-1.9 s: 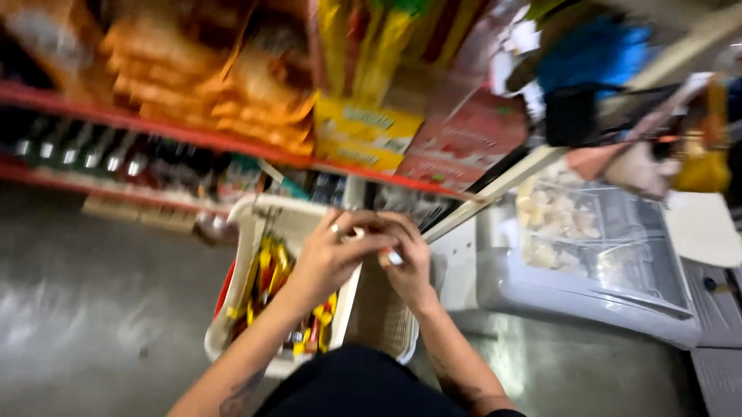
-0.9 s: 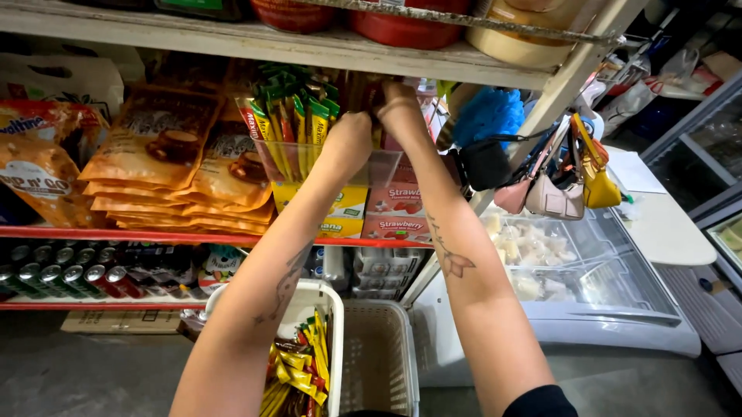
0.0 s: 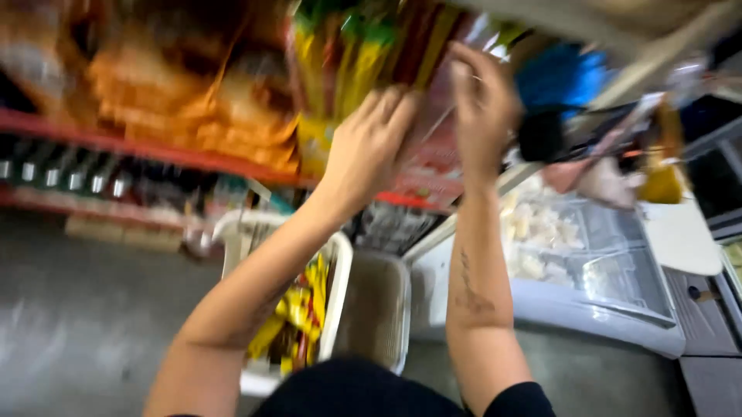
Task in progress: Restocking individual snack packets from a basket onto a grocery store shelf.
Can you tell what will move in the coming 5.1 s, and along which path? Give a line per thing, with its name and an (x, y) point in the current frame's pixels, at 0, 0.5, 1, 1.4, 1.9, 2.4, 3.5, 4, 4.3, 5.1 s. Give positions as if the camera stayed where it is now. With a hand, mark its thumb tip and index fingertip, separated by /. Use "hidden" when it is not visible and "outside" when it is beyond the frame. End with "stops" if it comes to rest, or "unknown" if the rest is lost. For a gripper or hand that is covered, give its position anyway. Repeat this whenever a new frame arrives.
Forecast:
brown stick packet: hidden hidden (278, 337) (277, 298) (406, 156) (441, 42) hidden hidden hidden hidden
left hand: (417, 135)/(411, 109) (273, 337)/(272, 340) (266, 350)/(255, 346) (253, 325)/(255, 312) (358, 195)/(356, 156) (449, 105)/(439, 95) (437, 76)/(428, 85) (365, 186)/(359, 190) (268, 307)/(262, 307) (294, 326)/(292, 339)
right hand: (452, 70)/(449, 58) (303, 330)/(302, 328) (293, 326)/(287, 319) (297, 277)/(291, 270) (453, 156)/(462, 150) (439, 28)/(450, 11) (424, 34)/(419, 25) (408, 139)/(395, 126) (318, 302)/(307, 292) (306, 321)/(304, 321)

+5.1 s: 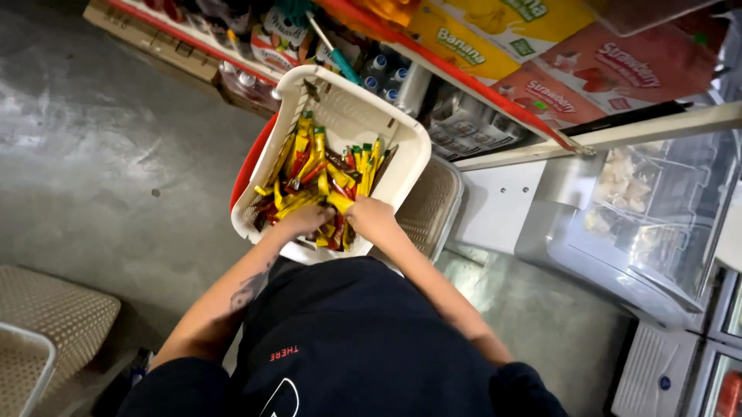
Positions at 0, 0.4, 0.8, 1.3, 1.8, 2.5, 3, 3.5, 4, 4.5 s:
yellow stick packet with green tip: (339, 203) (358, 169) (526, 175) outside hidden hidden hidden hidden hidden hidden
left hand: (332, 214)/(326, 224) (370, 183)/(373, 182) (489, 161)/(521, 136) outside outside outside outside outside outside (367, 159)/(370, 166)
right hand: (352, 218)/(349, 216) (384, 219)/(381, 207) (520, 182)/(544, 161) outside outside outside outside outside outside (423, 175)/(412, 162)

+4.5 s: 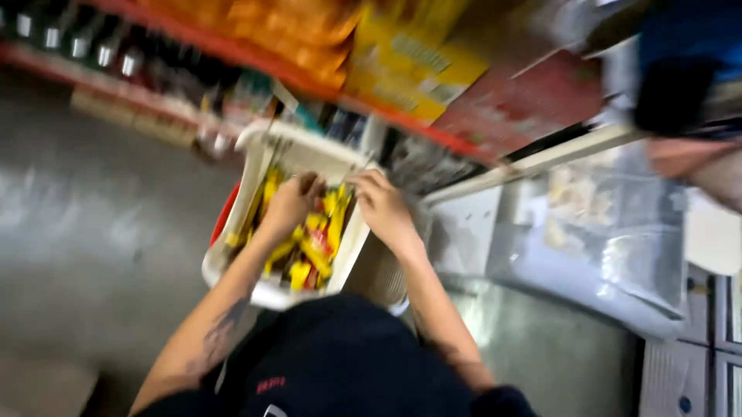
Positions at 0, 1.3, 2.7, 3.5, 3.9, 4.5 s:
left hand: (322, 180)/(327, 187) (344, 191)/(349, 176) outside outside (542, 1)/(535, 1) outside
right hand: (369, 186)/(357, 176) (347, 219)/(354, 201) outside outside outside outside

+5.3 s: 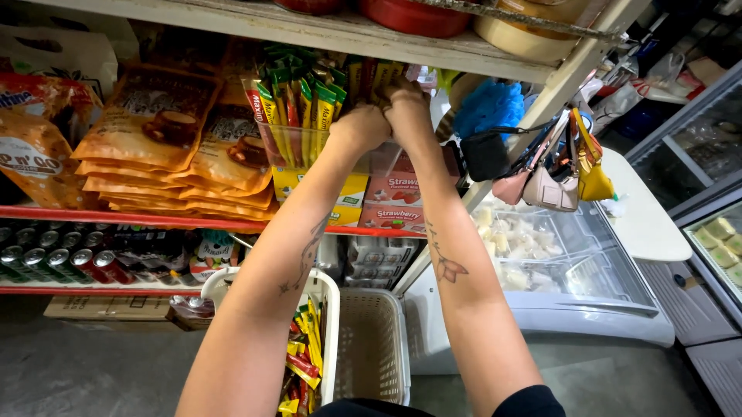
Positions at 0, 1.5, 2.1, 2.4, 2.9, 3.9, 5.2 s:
brown stick packet: hidden hidden (281, 314) (317, 248) (395, 81) (400, 84) hidden
left hand: (382, 125)/(378, 122) (273, 388)/(272, 380) (262, 349)/(262, 338) (306, 264)/(303, 244) (382, 103)/(385, 93) (399, 112)/(388, 111) (258, 389)/(256, 385)
right hand: (388, 110)/(384, 95) (303, 392)/(298, 391) (300, 321)/(295, 313) (330, 254)/(327, 241) (396, 80)/(401, 61) (402, 78)/(402, 64) (299, 394)/(299, 387)

